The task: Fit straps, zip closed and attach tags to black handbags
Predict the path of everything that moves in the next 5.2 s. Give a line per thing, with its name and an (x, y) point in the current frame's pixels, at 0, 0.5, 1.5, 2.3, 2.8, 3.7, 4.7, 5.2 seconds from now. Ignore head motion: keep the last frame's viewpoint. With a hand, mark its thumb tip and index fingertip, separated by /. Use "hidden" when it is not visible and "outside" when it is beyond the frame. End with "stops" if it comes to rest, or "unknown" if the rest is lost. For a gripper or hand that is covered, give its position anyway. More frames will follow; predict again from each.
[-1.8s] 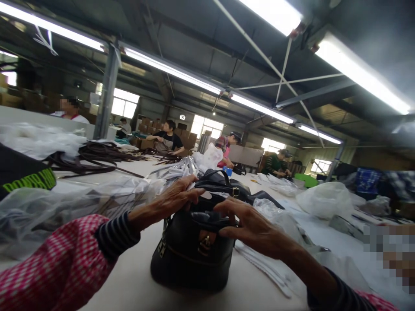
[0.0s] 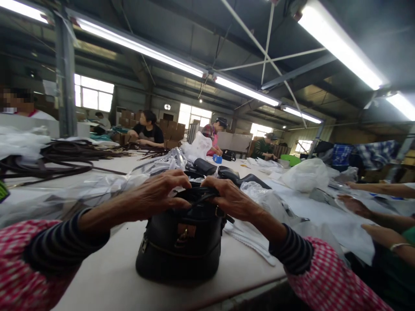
black handbag with gold clasp: (181, 239) (181, 243) (179, 247) (166, 256) (170, 253) (171, 248) (178, 247) (171, 255)
left hand: (188, 202)/(191, 191) (193, 209)/(198, 211) (207, 244)/(187, 229) (199, 231)/(202, 224) (160, 228)/(173, 220) (158, 215)/(162, 223) (167, 196)/(169, 201) (170, 201)/(170, 203)
right hand: (210, 198)/(204, 194) (215, 207)/(215, 200) (225, 225)/(218, 226) (173, 198)/(174, 199) (167, 210)/(170, 205) (174, 206)/(173, 205) (187, 210)/(184, 213) (183, 206)/(179, 208)

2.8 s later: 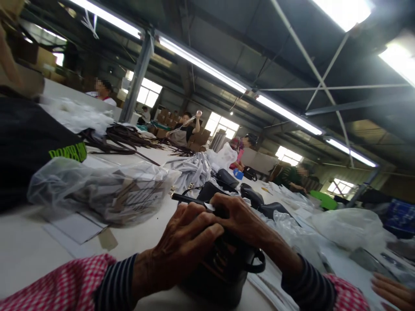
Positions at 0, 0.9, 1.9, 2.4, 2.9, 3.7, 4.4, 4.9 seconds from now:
black handbag with gold clasp: (214, 266) (215, 261) (215, 261) (208, 268) (208, 266) (206, 267) (206, 255) (212, 258)
left hand: (211, 236)/(223, 232) (210, 222)/(212, 231) (212, 203)/(209, 207) (214, 210)/(211, 210) (208, 204)/(205, 208) (207, 204)/(207, 208) (208, 208)/(209, 207) (203, 247)/(225, 213)
right hand: (210, 217)/(213, 213) (216, 215)/(214, 214) (226, 224)/(223, 227) (224, 219)/(220, 219) (237, 227)/(226, 228) (224, 230)/(222, 231) (240, 224)/(226, 224) (248, 216)/(238, 207)

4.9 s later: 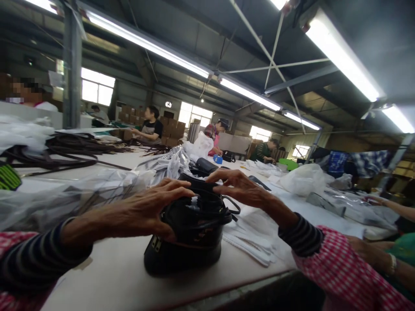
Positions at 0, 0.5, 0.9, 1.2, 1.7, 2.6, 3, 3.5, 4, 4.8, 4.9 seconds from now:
black handbag with gold clasp: (185, 238) (187, 238) (192, 239) (192, 239) (191, 236) (200, 236) (205, 235) (213, 233) (208, 234) (194, 235) (192, 236)
left hand: (177, 232)/(194, 197) (193, 230)/(200, 205) (197, 221)/(199, 214) (197, 214)/(200, 197) (197, 207)/(195, 202) (220, 204)/(209, 205) (218, 207)/(211, 204) (216, 208)/(209, 209) (221, 207)/(215, 204) (219, 207)/(214, 209) (218, 207)/(214, 209)
right hand: (214, 193)/(205, 189) (216, 225)/(211, 208) (221, 241)/(217, 221) (217, 235)/(216, 217) (215, 211)/(215, 198) (233, 198)/(228, 198) (232, 206)/(231, 204) (234, 216)/(228, 207) (231, 215)/(233, 213) (234, 207)/(231, 211) (230, 210)/(230, 214)

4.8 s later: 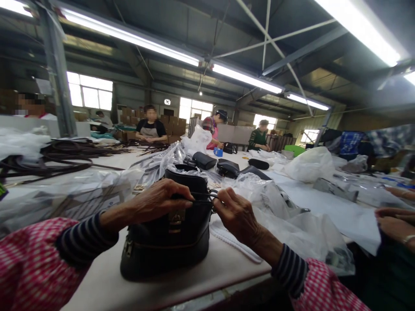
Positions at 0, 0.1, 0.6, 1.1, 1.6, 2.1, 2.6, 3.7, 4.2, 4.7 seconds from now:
black handbag with gold clasp: (167, 237) (167, 237) (166, 240) (161, 238) (161, 239) (158, 237) (153, 235) (141, 240) (143, 242) (140, 247)
left hand: (194, 204)/(192, 206) (194, 204)/(192, 206) (197, 210)/(191, 206) (193, 208)/(188, 206) (200, 215)/(195, 200) (194, 211)/(192, 198) (164, 206)/(168, 195) (156, 219)/(155, 200) (149, 208)/(147, 216) (145, 207)/(151, 193)
right hand: (218, 202)/(216, 207) (215, 205)/(215, 210) (213, 200)/(216, 203) (206, 193)/(206, 188) (208, 194)/(206, 190) (196, 191)/(194, 189) (188, 190)/(183, 190) (145, 197)/(138, 198) (120, 207)/(113, 211) (140, 208)/(128, 198)

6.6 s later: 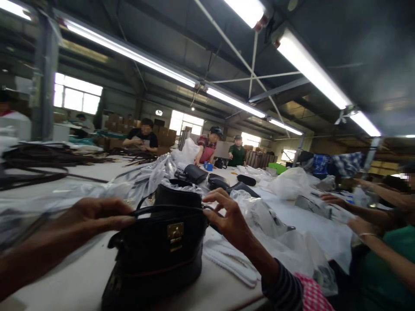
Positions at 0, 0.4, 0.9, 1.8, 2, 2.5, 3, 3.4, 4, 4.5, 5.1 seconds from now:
black handbag with gold clasp: (158, 257) (146, 262) (145, 264) (149, 260) (147, 259) (145, 260) (141, 262) (146, 260) (148, 259) (145, 260) (154, 258)
right hand: (205, 212)/(202, 205) (116, 249)/(112, 242) (143, 226)/(133, 227) (164, 208)/(162, 212) (165, 216)/(163, 218) (153, 216)/(149, 220) (156, 220)/(158, 220) (167, 218)/(162, 221) (168, 215)/(165, 214) (151, 216)/(148, 219) (195, 208)/(197, 211)

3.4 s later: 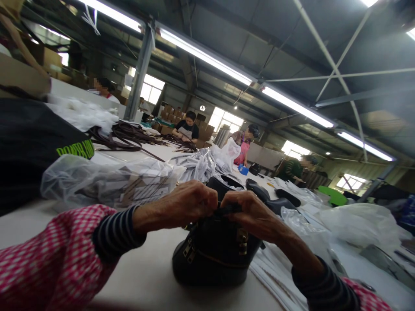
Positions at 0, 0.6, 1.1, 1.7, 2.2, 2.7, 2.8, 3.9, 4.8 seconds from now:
black handbag with gold clasp: (214, 248) (218, 248) (216, 248) (220, 249) (217, 248) (214, 248) (213, 248) (219, 247) (221, 253)
left hand: (210, 209)/(212, 215) (213, 209)/(215, 216) (211, 212)/(215, 210) (219, 208)/(215, 206) (220, 209)/(219, 204) (216, 207)/(216, 209) (215, 206)/(215, 208) (218, 201)/(220, 205) (224, 203)/(228, 208)
right hand: (231, 215)/(227, 216) (241, 215)/(234, 212) (222, 209)/(217, 210) (261, 216)/(262, 219) (257, 221)/(252, 222) (253, 220)/(247, 215) (251, 219)/(245, 212) (247, 211)/(244, 209) (233, 208)/(230, 206)

